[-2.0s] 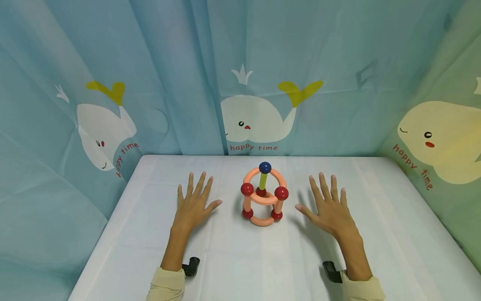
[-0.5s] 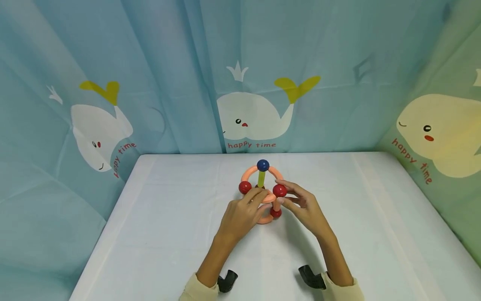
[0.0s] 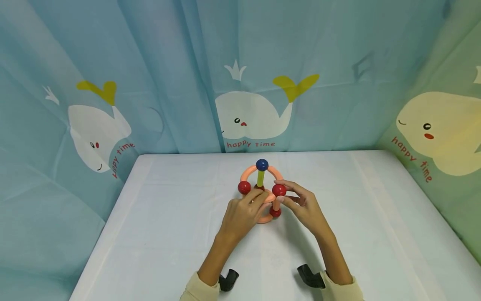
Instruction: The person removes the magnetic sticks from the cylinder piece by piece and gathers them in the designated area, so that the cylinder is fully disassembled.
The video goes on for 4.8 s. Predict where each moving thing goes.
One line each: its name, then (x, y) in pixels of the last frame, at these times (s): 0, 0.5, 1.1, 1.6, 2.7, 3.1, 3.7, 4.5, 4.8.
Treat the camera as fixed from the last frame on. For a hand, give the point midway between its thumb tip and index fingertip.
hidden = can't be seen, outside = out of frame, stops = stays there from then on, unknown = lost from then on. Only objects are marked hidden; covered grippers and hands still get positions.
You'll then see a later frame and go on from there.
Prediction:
curved peach magnetic stick: (265, 199) (265, 199) (263, 203) (256, 203) (252, 201) (262, 202) (271, 203) stops
red magnetic ball: (244, 187) (244, 187) (244, 187) (244, 187) (244, 188) (251, 193) (260, 198) stops
straight peach magnetic stick: hidden hidden hidden hidden (245, 203) (252, 207) (261, 211) stops
left hand: (278, 200) (279, 200) (276, 204) (271, 206) (253, 188) (261, 196) (270, 200) stops
right hand: (286, 191) (285, 192) (286, 191) (287, 188) (282, 212) (285, 206) (290, 196) (274, 203) (274, 203)

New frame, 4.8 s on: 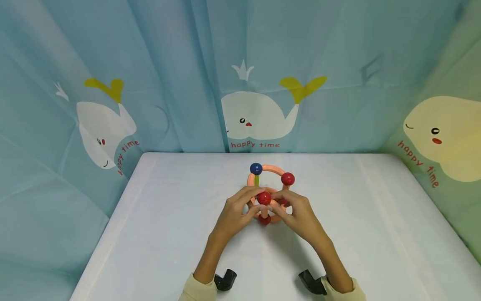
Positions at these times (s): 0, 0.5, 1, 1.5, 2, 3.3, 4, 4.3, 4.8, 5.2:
curved peach magnetic stick: (275, 204) (279, 205) (279, 205) (280, 205) (288, 203) (305, 199) stops
right hand: (278, 204) (280, 205) (281, 205) (282, 205) (290, 204) (313, 193) (315, 191) (316, 188) (302, 196) (292, 202)

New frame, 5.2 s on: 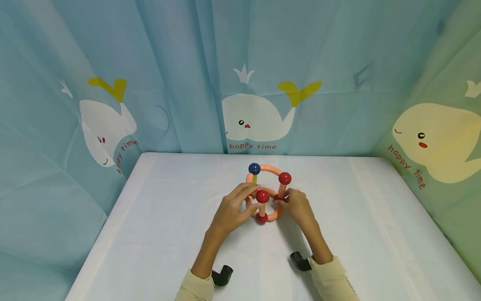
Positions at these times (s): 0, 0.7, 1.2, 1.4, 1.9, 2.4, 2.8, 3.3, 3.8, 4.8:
right hand: (289, 201) (284, 196) (277, 192) (276, 191) (285, 191) (274, 200) (274, 200) (276, 197) stops

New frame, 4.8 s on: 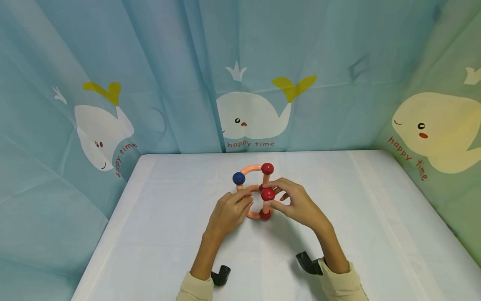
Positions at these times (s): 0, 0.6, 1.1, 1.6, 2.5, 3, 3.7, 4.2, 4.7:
red magnetic ball: (268, 194) (268, 194) (268, 195) (268, 195) (268, 195) (270, 192) (291, 172) (288, 160) (281, 156)
left hand: (262, 202) (274, 208) (281, 204) (279, 205) (278, 206) (279, 206) (278, 208) stops
right hand: (275, 197) (275, 196) (274, 197) (274, 197) (274, 197) (275, 194) (298, 171) (296, 160) (290, 157)

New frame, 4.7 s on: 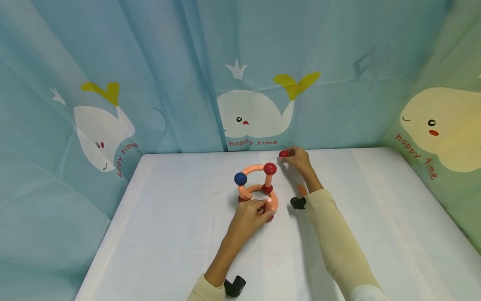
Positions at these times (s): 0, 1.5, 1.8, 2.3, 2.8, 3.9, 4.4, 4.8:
red magnetic ball: (284, 155) (276, 156) stops
right hand: (293, 155) (290, 155) (288, 156) (282, 157) (284, 156) (298, 178) (275, 204) (279, 206)

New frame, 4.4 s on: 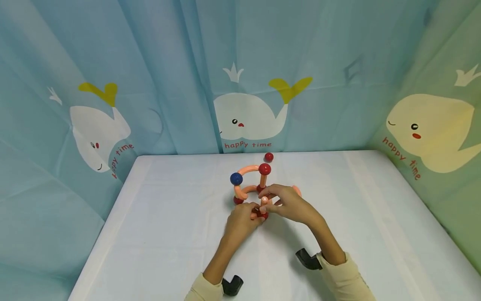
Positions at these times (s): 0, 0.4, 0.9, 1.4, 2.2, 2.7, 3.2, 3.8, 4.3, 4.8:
straight peach magnetic stick: (264, 205) (265, 205) (274, 207) (276, 208) (277, 207) (278, 207) (277, 207) (280, 204) (282, 198) (287, 199)
right hand: (270, 203) (274, 204) (285, 208) (282, 209) (277, 211) (278, 210) (278, 211) (279, 211) (286, 202) (295, 201)

